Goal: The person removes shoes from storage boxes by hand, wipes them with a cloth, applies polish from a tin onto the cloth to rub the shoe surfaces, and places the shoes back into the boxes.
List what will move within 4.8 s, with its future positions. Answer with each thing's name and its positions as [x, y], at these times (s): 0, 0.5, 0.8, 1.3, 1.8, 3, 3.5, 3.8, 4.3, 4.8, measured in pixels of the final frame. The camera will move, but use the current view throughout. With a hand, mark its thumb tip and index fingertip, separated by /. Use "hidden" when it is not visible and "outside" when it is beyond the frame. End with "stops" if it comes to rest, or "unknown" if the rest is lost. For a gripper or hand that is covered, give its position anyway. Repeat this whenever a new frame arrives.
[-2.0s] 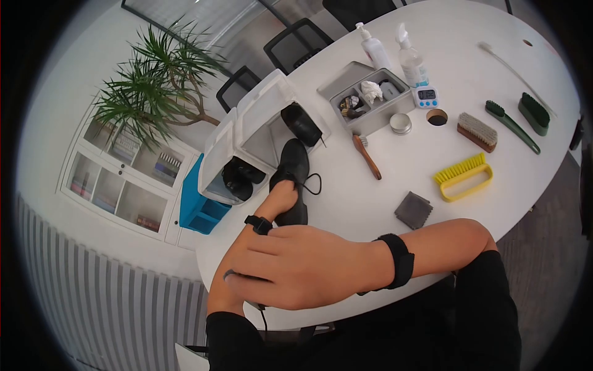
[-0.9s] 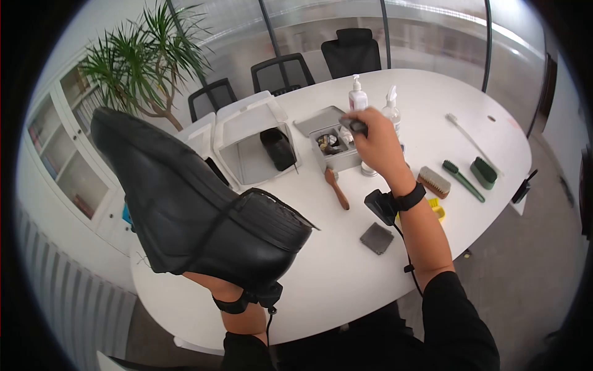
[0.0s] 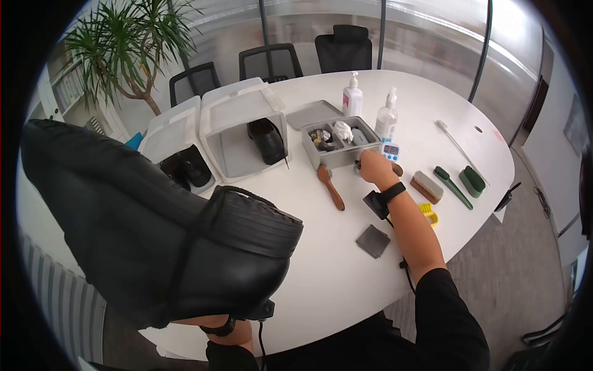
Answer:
black leather lace-up shoe: [153, 227] [247, 161] [294, 159] [326, 158] [323, 156] [337, 160] [337, 162] [323, 159] [333, 162] [312, 157]
gray polishing cloth: [359, 165] [374, 121] [402, 127] [416, 123] [376, 147] [403, 130] [399, 134] [386, 155] [379, 137] [364, 175]
left hand: [225, 214]/[225, 192] [262, 211]/[251, 175] [299, 211]/[302, 177] [333, 211]/[342, 185] [333, 205]/[340, 182] [346, 215]/[355, 195] [345, 215]/[357, 193] [328, 205]/[337, 184] [347, 213]/[356, 195] [332, 207]/[328, 165]
right hand: [365, 165]/[365, 164] [370, 126]/[363, 108] [408, 121]/[390, 104] [407, 129]/[411, 102] [389, 154]/[378, 124] [408, 140]/[404, 105] [409, 142]/[398, 109] [397, 160]/[382, 133] [393, 149]/[382, 114] [379, 182]/[352, 153]

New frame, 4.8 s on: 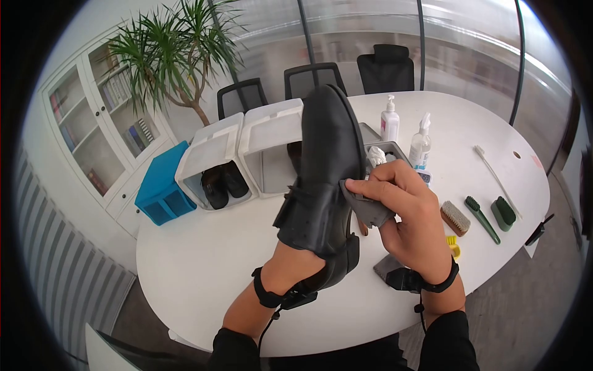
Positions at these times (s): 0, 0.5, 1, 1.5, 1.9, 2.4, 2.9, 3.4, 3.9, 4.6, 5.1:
black leather lace-up shoe: [326, 185] [317, 188] [289, 191] [313, 187] [300, 193] [302, 196] [319, 196] [313, 198] [309, 196] [283, 197] [285, 195]
gray polishing cloth: [368, 207] [367, 203] [349, 265] [347, 230] [354, 234] [342, 250] [364, 203] [356, 208] [358, 207] [360, 257] [355, 255]
left hand: [341, 233]/[339, 194] [342, 240]/[341, 212] [304, 212]/[296, 186] [335, 228]/[331, 202] [319, 222]/[309, 197] [317, 226]/[304, 193] [344, 235]/[338, 210] [334, 229]/[327, 204] [331, 229]/[322, 202] [314, 218]/[308, 195] [292, 223]/[287, 194]
right hand: [386, 214]/[355, 186] [376, 211]/[348, 180] [375, 260]/[323, 248] [359, 231]/[321, 207] [362, 236]/[322, 213] [367, 252]/[316, 232] [372, 210]/[340, 185] [368, 213]/[336, 184] [374, 211]/[341, 181] [380, 252]/[340, 238] [378, 256]/[332, 235]

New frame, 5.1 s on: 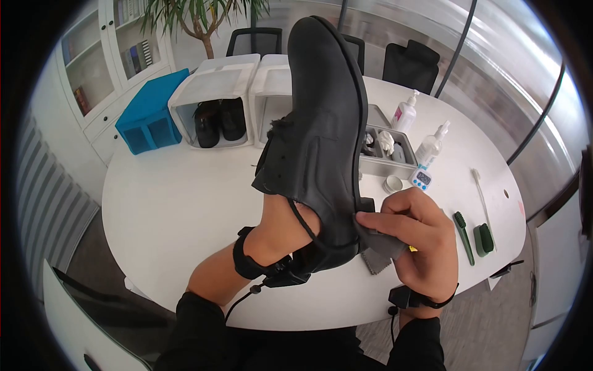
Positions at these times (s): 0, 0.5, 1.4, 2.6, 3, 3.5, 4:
black leather lace-up shoe: [321, 150] [326, 152] [311, 137] [295, 148] [279, 149] [278, 149] [261, 155]
gray polishing cloth: [380, 239] [384, 217] [371, 230] [349, 245] [347, 268] [370, 240] [315, 260]
left hand: [320, 186]/[321, 150] [320, 189]/[329, 159] [336, 196]/[329, 163] [316, 164]/[321, 152] [282, 144]/[285, 130] [294, 166]/[291, 144] [257, 146]/[263, 130]
right hand: [398, 245]/[365, 212] [394, 227]/[375, 190] [380, 229]/[355, 195] [368, 245]/[332, 220] [360, 264]/[328, 248] [376, 241]/[352, 207] [328, 265]/[308, 238]

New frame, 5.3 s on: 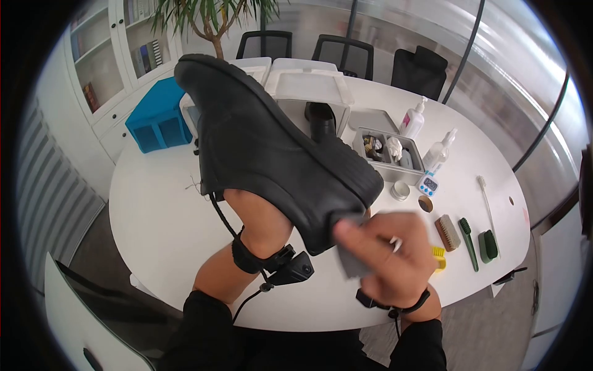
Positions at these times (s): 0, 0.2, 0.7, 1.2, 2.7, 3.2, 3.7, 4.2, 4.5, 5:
black leather lace-up shoe: [269, 156] [263, 152] [254, 155] [281, 173] [321, 178] [320, 190] [305, 191] [312, 187] [313, 186] [310, 192]
gray polishing cloth: [350, 249] [336, 259] [369, 221] [360, 262] [367, 225] [328, 277] [414, 208] [371, 240] [352, 251] [395, 219]
left hand: [281, 159]/[282, 127] [292, 164]/[292, 133] [314, 200]/[317, 166] [314, 170]/[320, 143] [300, 249]/[328, 204] [276, 245]/[315, 203] [249, 205]/[301, 168] [312, 229]/[323, 179] [290, 222]/[315, 178] [324, 229]/[323, 186]
right hand: [368, 249]/[336, 224] [357, 260]/[325, 237] [380, 231]/[364, 190] [369, 260]/[346, 230] [375, 234]/[366, 197] [338, 285]/[322, 259] [410, 207]/[415, 173] [373, 237]/[364, 210] [362, 255]/[351, 222] [394, 228]/[395, 188]

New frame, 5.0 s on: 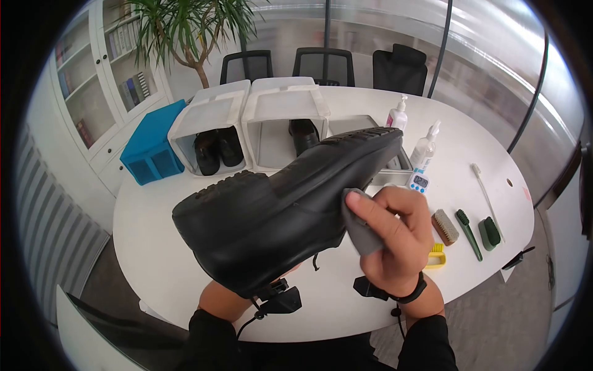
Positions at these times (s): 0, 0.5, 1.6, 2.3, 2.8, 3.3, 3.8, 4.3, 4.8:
gray polishing cloth: [361, 225] [334, 254] [313, 288] [330, 277] [330, 275] [338, 272] [353, 246] [327, 282] [364, 236]
right hand: [366, 233]/[352, 196] [355, 252]/[329, 221] [327, 290]/[301, 270] [336, 280]/[309, 257] [337, 285]/[314, 260] [343, 277]/[322, 253] [367, 253]/[334, 223] [339, 289]/[311, 265] [373, 240]/[346, 207]

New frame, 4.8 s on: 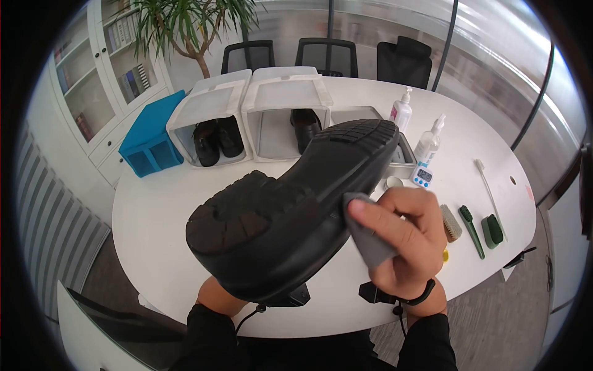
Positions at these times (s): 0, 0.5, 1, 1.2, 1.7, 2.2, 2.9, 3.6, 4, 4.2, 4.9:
gray polishing cloth: [369, 233] [334, 280] [355, 254] [364, 238] [365, 234] [364, 232] [371, 227] [366, 232] [383, 225] [408, 202] [410, 210]
right hand: [378, 237]/[351, 202] [341, 278]/[315, 257] [362, 257]/[332, 232] [371, 240]/[344, 208] [370, 237]/[346, 203] [370, 235]/[347, 202] [376, 233]/[351, 196] [373, 239]/[347, 203] [381, 228]/[368, 192] [399, 202]/[395, 172] [396, 214]/[397, 178]

